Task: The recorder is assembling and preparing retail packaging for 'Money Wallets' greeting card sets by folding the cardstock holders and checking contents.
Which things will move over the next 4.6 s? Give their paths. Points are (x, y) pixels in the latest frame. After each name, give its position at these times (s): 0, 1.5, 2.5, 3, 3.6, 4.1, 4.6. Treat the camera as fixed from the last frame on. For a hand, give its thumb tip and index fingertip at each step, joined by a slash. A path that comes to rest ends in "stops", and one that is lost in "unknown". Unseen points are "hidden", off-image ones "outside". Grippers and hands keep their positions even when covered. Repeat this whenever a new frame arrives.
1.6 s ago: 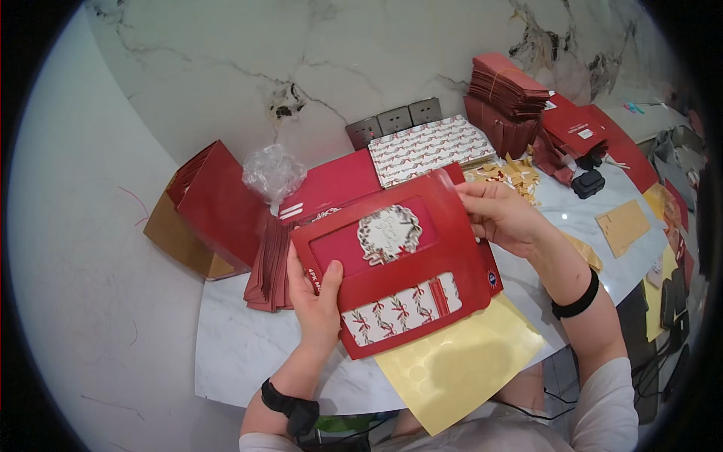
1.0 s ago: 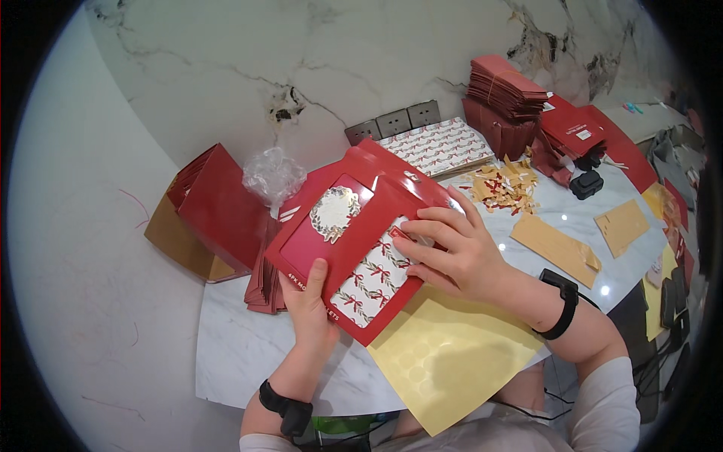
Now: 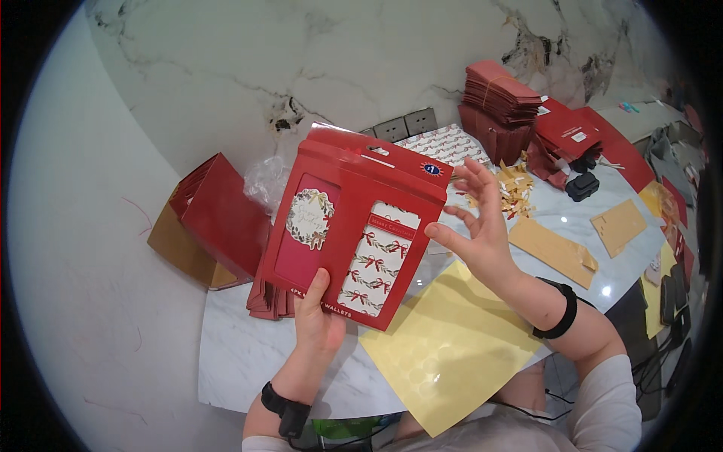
red money wallet box: (354, 229) (366, 222) (374, 271) (367, 265) (357, 261) stops
left hand: (324, 270)/(314, 249) (339, 274)/(330, 250) (367, 282)/(296, 243) (363, 284)/(278, 247) (368, 296)/(256, 272) (319, 297)/(253, 279) (298, 305)/(273, 280)
right hand: (428, 228)/(463, 165) (429, 226)/(421, 210) (420, 250)/(409, 232) (420, 249)/(411, 233) (414, 266)/(419, 224) (416, 262)/(433, 217) (437, 244)/(448, 223)

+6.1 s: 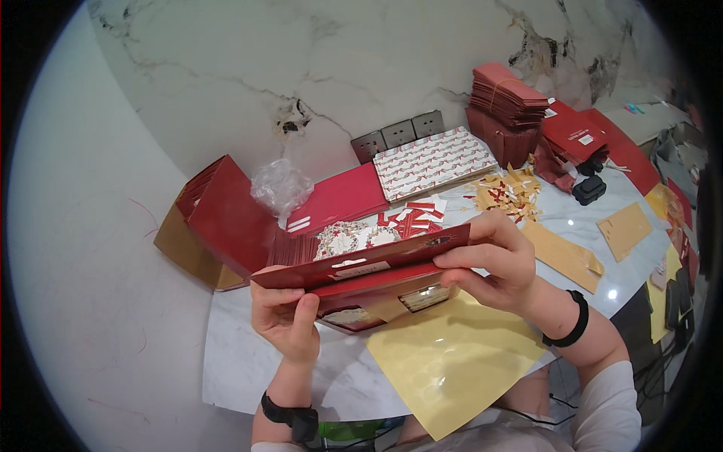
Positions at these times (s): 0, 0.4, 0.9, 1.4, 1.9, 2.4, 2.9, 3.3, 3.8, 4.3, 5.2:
left hand: (314, 296)/(295, 297) (310, 301)/(285, 305) (326, 306)/(296, 295) (342, 300)/(310, 287) (342, 304)/(308, 289) (303, 308)/(299, 301) (300, 290)/(289, 286) (384, 302)/(403, 284) (381, 295)/(399, 280) (377, 298)/(395, 278) (379, 288)/(378, 264)
right hand: (441, 273)/(438, 261) (436, 272)/(437, 260) (424, 283)/(422, 255) (430, 276)/(427, 247) (442, 275)/(445, 250) (455, 256)/(466, 232) (450, 261)/(452, 248) (448, 269)/(442, 263) (435, 263)/(420, 255) (425, 256)/(429, 246) (416, 258)/(410, 239)

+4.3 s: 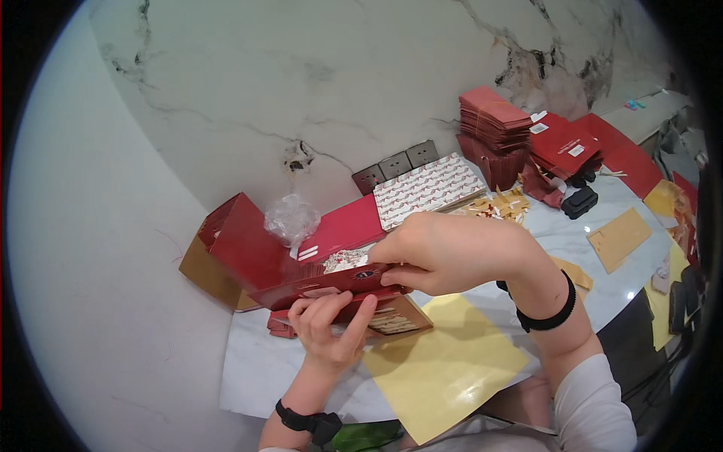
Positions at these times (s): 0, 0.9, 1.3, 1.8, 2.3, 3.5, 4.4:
red money wallet box: (345, 296) (351, 287) (347, 287) (344, 287) (343, 285) (347, 279) (338, 280)
left hand: (364, 315)/(374, 298) (365, 306)/(361, 287) (369, 306)/(361, 290) (364, 296)/(362, 285) (367, 293)/(363, 286) (363, 286)/(357, 277) (341, 299)/(318, 288)
right hand: (391, 280)/(397, 271) (388, 282)/(384, 266) (386, 281)/(375, 267) (382, 277)/(369, 261) (378, 274)/(372, 259) (397, 257)/(379, 244) (363, 290)/(347, 273)

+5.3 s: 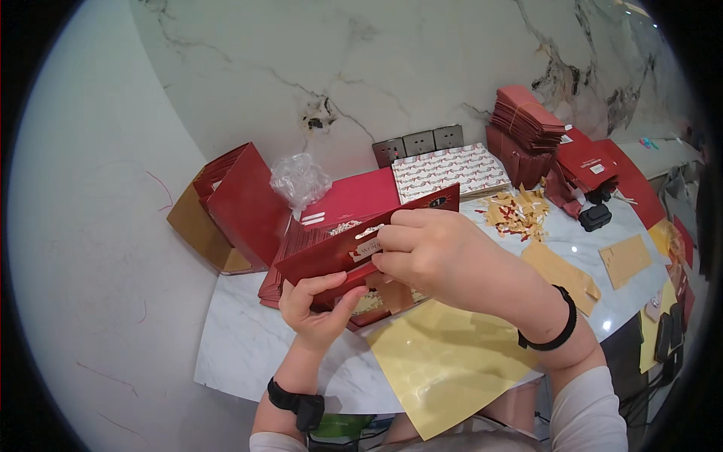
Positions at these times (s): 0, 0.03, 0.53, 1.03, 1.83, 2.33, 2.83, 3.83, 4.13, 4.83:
red money wallet box: (368, 262) (368, 262) (366, 255) (365, 253) (370, 259) (352, 248) (370, 253) (369, 325) (369, 326) (372, 313)
left hand: (364, 289)/(339, 276) (364, 288)/(339, 275) (324, 276)/(297, 266) (310, 275)/(279, 266) (275, 277)/(267, 266) (291, 286)/(259, 272) (378, 345)/(323, 338) (348, 296)/(325, 300) (363, 313)/(346, 309) (373, 311)/(347, 301)
right hand: (399, 277)/(390, 263) (399, 277)/(389, 263) (448, 222)/(441, 212) (433, 220)/(440, 199) (433, 220)/(427, 182) (413, 225)/(415, 201) (398, 166)/(373, 169) (373, 345)/(333, 299) (398, 333)/(369, 297) (413, 313)/(408, 303)

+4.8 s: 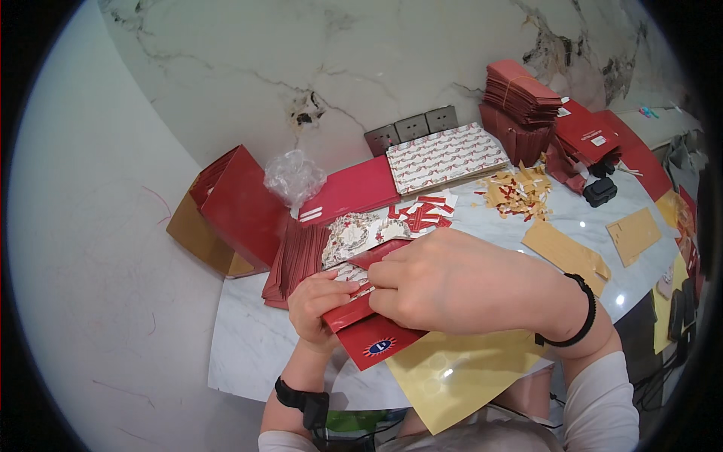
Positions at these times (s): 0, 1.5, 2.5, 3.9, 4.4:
red money wallet box: (368, 308) (378, 306) (379, 295) (380, 281) (367, 269)
left hand: (371, 306)/(344, 297) (378, 308)/(363, 299) (364, 297)/(351, 294) (346, 302)/(318, 298) (329, 290)/(306, 286)
right hand: (408, 307)/(403, 297) (397, 303)/(391, 290) (410, 279)/(408, 270) (447, 231)/(435, 224) (447, 217)/(426, 216)

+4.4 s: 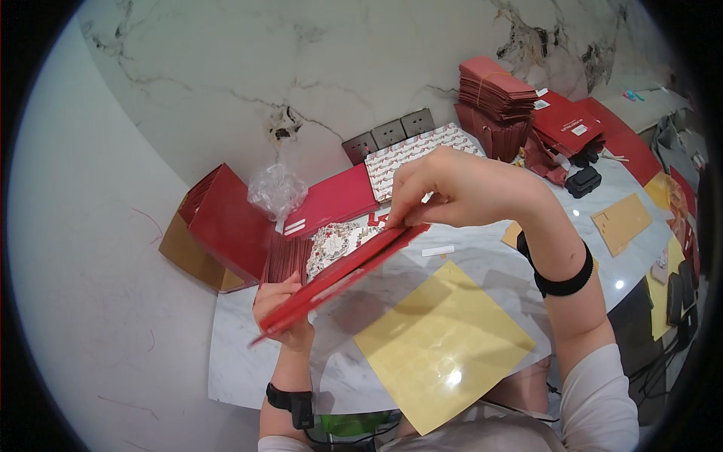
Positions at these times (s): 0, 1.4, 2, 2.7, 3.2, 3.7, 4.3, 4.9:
red money wallet box: (341, 278) (335, 260) (323, 227) (334, 226) (335, 226) (331, 226) (338, 231) (332, 233)
left hand: (309, 300)/(287, 297) (281, 264)/(278, 241) (364, 327)/(304, 264) (288, 269)/(269, 241) (313, 267)/(284, 238) (311, 270)/(278, 242) (281, 271)/(277, 244) (304, 273)/(274, 246)
right hand: (415, 223)/(395, 224) (359, 230)/(356, 205) (325, 299)/(303, 272) (366, 212)/(372, 191) (365, 224)/(365, 198) (365, 230)/(365, 200) (357, 228)/(352, 190) (352, 240)/(348, 195)

